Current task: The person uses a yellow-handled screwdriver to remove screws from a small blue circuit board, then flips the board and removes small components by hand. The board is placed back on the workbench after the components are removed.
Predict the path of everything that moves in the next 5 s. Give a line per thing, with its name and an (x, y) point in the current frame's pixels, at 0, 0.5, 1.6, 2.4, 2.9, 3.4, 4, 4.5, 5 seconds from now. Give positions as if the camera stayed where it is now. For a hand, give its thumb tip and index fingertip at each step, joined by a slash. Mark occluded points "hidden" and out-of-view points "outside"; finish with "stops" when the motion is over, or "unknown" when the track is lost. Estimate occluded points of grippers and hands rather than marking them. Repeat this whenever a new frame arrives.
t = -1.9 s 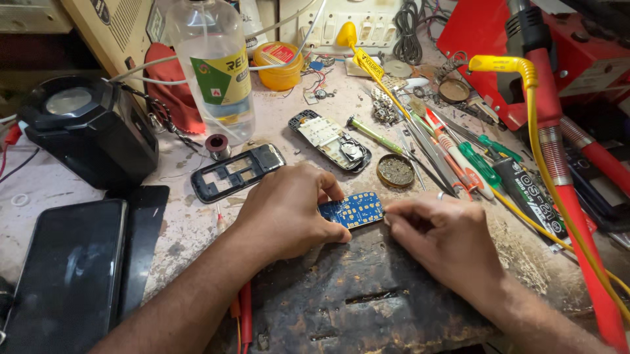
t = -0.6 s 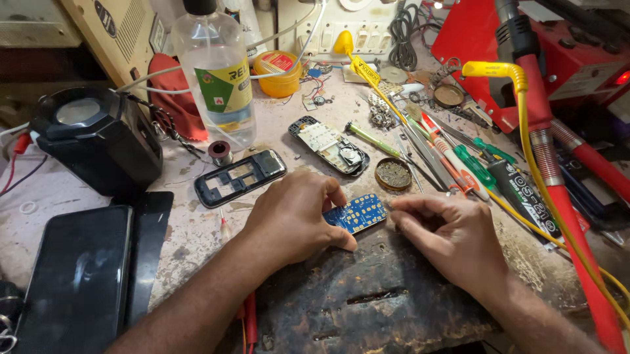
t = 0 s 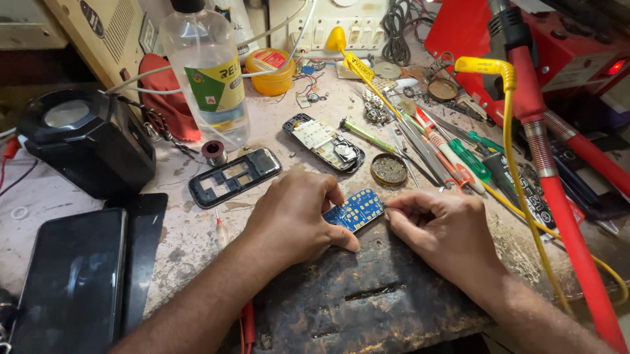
right hand: (392, 214)/(391, 201) (392, 216)/(388, 203) (392, 216)/(391, 203) (392, 218)/(389, 205) (392, 213)/(391, 199) (397, 209)/(395, 197) (389, 214)/(387, 202) (387, 219)/(383, 212) (385, 218)/(382, 208)

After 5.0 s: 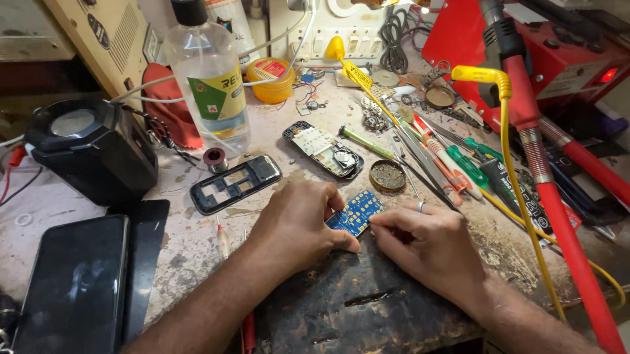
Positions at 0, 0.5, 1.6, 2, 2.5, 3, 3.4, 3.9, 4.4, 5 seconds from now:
right hand: (383, 224)/(380, 214) (380, 225)/(379, 213) (382, 228)/(379, 220) (378, 231)/(376, 219) (377, 230)/(373, 219) (373, 232)/(373, 224) (377, 228)/(375, 217) (376, 228)/(375, 217) (394, 211)/(389, 206) (415, 210)/(413, 193)

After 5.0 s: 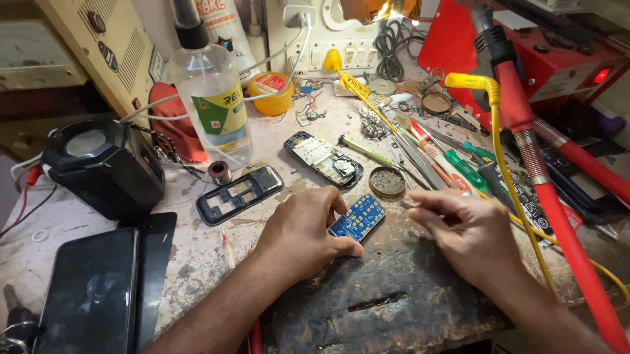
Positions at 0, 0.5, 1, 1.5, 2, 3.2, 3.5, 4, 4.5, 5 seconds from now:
right hand: (414, 215)/(412, 198) (378, 229)/(377, 221) (373, 233)/(373, 225) (375, 230)/(374, 221) (374, 231)/(374, 221) (369, 233)/(369, 227) (370, 231)/(369, 225) (367, 230)/(368, 223) (369, 227)/(367, 220) (372, 225)/(371, 219)

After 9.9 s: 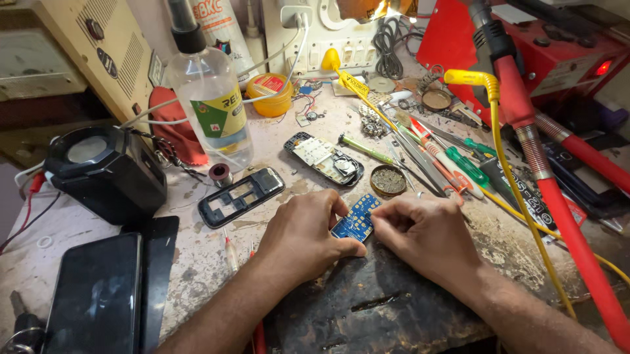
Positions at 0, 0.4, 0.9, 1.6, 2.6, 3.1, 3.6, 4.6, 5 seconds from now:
right hand: (378, 219)/(379, 210) (379, 217)/(379, 213) (376, 217)/(376, 211) (380, 217)/(380, 210) (381, 213)/(380, 205) (383, 210)/(381, 203) (384, 207)/(383, 201) (387, 205)/(387, 201) (389, 203)/(388, 201)

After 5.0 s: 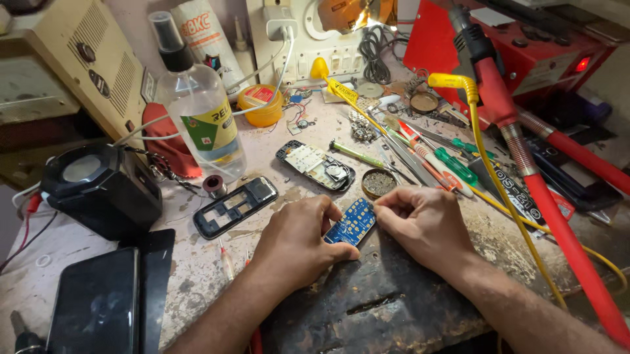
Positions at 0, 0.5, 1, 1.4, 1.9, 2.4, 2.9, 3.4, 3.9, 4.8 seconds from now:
right hand: (378, 208)/(378, 206) (379, 208)/(379, 206) (380, 208)/(380, 206) (380, 209)/(379, 208) (378, 208)/(379, 208) (381, 205)/(381, 203) (371, 202)/(371, 200) stops

